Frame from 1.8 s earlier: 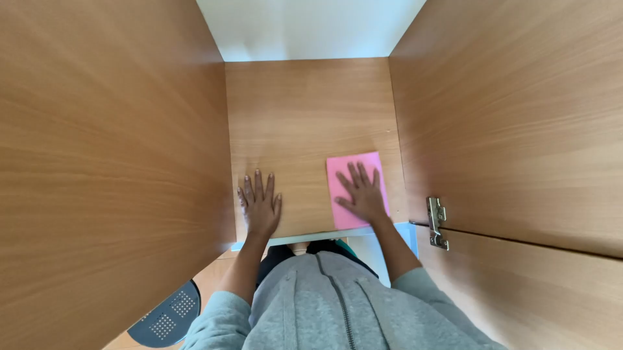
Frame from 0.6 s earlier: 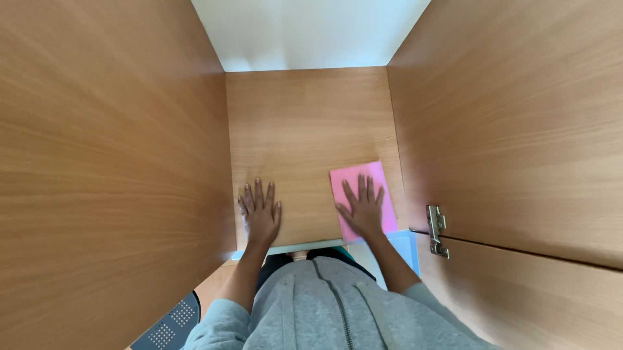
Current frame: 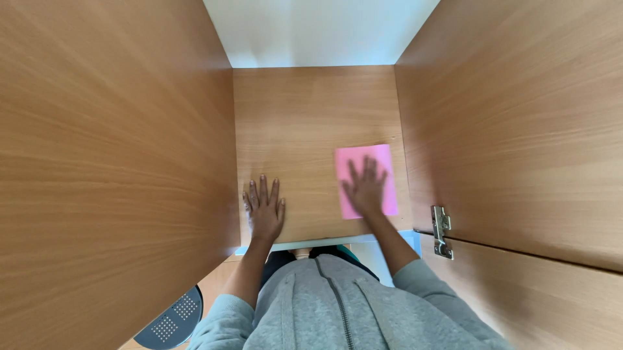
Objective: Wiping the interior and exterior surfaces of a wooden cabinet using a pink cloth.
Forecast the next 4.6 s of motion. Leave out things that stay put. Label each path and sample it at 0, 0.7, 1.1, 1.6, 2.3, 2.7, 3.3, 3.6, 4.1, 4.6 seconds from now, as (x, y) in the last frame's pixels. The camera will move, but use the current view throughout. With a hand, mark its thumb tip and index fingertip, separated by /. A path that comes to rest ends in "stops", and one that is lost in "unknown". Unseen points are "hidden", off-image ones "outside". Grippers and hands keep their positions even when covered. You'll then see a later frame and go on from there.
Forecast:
pink cloth: (366, 182) (350, 186) (361, 166) (356, 148) (375, 100) (372, 92) (322, 99) (308, 99) (270, 98) (301, 127)
right hand: (343, 180)/(348, 158) (326, 186)/(332, 163) (337, 163)/(347, 142) (331, 145)/(341, 124) (351, 96)/(363, 75) (348, 89)/(353, 68) (299, 100)/(308, 77) (284, 99)/(295, 75) (245, 103)/(246, 79) (279, 134)/(275, 110)

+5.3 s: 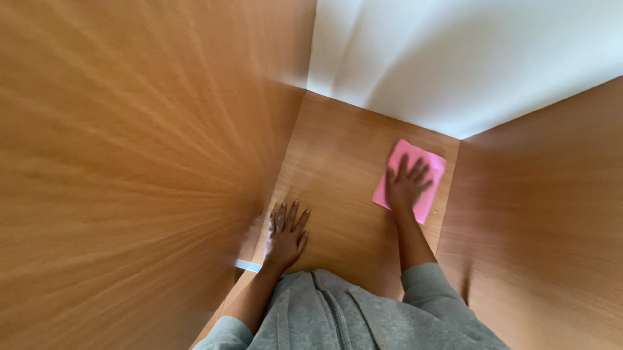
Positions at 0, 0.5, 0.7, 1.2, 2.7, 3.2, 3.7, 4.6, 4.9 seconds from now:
pink cloth: (410, 181) (395, 163) (394, 154) (339, 140) (380, 208) (401, 248) (397, 273) (306, 236) (322, 251)
left hand: (308, 231)/(310, 210) (308, 232)/(312, 210) (309, 232)/(311, 210) (309, 231)/(312, 209) (308, 232)/(306, 210) (306, 235)/(304, 212) (304, 238)/(304, 216) (290, 235)/(288, 210) (293, 232)/(292, 210)
right hand: (387, 167)/(405, 152) (369, 159)/(380, 138) (369, 148)/(383, 129) (315, 143)/(318, 120) (353, 201)/(364, 181) (376, 234)/(392, 216) (374, 258)/(391, 241) (279, 242)/(286, 221) (308, 258)/(304, 239)

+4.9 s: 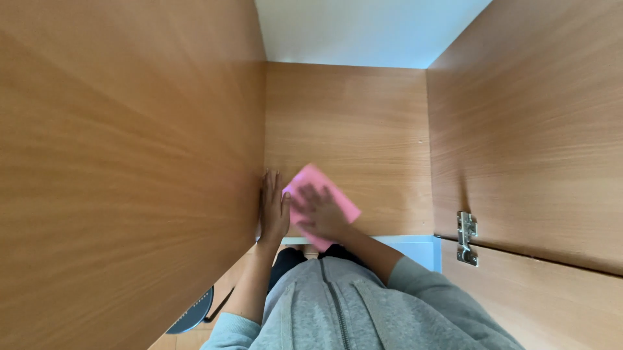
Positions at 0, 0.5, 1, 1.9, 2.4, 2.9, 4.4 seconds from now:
pink cloth: (320, 205) (393, 191) (392, 196) outside outside hidden outside
wooden cabinet door: (555, 311) (555, 311) (555, 311) (555, 311) (555, 311) outside (490, 316)
left hand: (288, 192)/(281, 172) (301, 197)/(292, 177) (302, 198)/(293, 177) (341, 230)/(347, 214) outside outside outside/(209, 333)
right hand: (310, 215)/(300, 198) (363, 188)/(373, 166) (368, 191)/(377, 171) outside outside outside outside

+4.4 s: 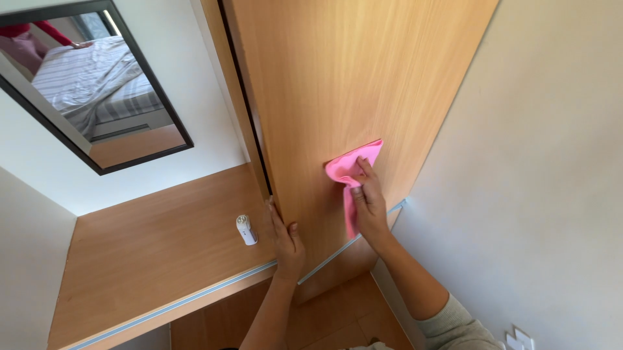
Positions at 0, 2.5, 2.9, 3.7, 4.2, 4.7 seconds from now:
pink cloth: (354, 177) hidden (377, 2) (336, 29) (302, 87) (324, 104)
wooden cabinet door: (355, 97) (350, 70) stops
left hand: (292, 221)/(271, 203) (297, 106)/(274, 77) (297, 100)/(274, 67) (306, 153)/(296, 138) (308, 155)/(300, 140) (312, 149)/(305, 131)

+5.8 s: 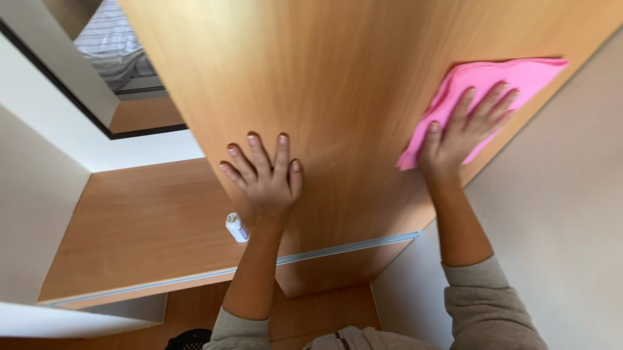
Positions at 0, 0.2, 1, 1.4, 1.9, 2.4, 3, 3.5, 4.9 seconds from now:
pink cloth: (477, 109) (404, 145) (436, 136) (414, 126) (431, 75) (490, 34) (440, 138) (402, 192) (412, 220)
right hand: (421, 126)/(458, 89) (372, 164)/(376, 137) (401, 140)/(428, 111) (374, 135)/(392, 102) (375, 99)/(410, 58) (428, 38)/outside (402, 142)/(436, 115) (377, 194)/(402, 178) (409, 216)/(432, 213)

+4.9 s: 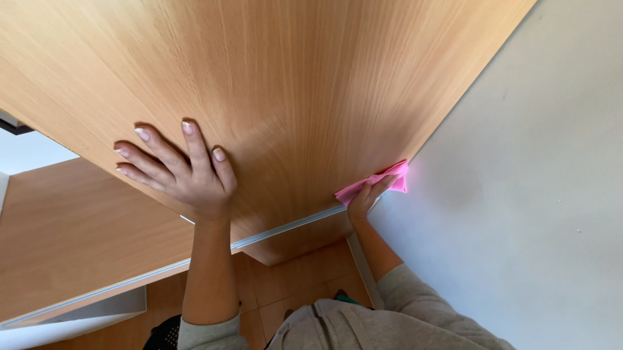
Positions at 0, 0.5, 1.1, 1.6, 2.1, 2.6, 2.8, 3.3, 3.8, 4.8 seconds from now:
pink cloth: (375, 185) (363, 176) (323, 174) (313, 157) (336, 132) (345, 117) (353, 132) (319, 148) (244, 132) (175, 71)
left hand: (214, 153)/(185, 124) (219, 150)/(192, 121) (219, 151)/(195, 117) (214, 160)/(193, 126) (212, 162)/(192, 131) (213, 162)/(193, 131) (212, 163)/(192, 131) (212, 167)/(186, 136) (283, 174)/(276, 135) (254, 97)/(232, 53)
right hand: (372, 182)/(394, 175) (343, 183)/(368, 170) (297, 185)/(303, 164) (283, 175)/(285, 150) (294, 157)/(306, 126) (296, 144)/(313, 108) (306, 146)/(331, 113) (279, 161)/(292, 132) (329, 197)/(311, 172) outside

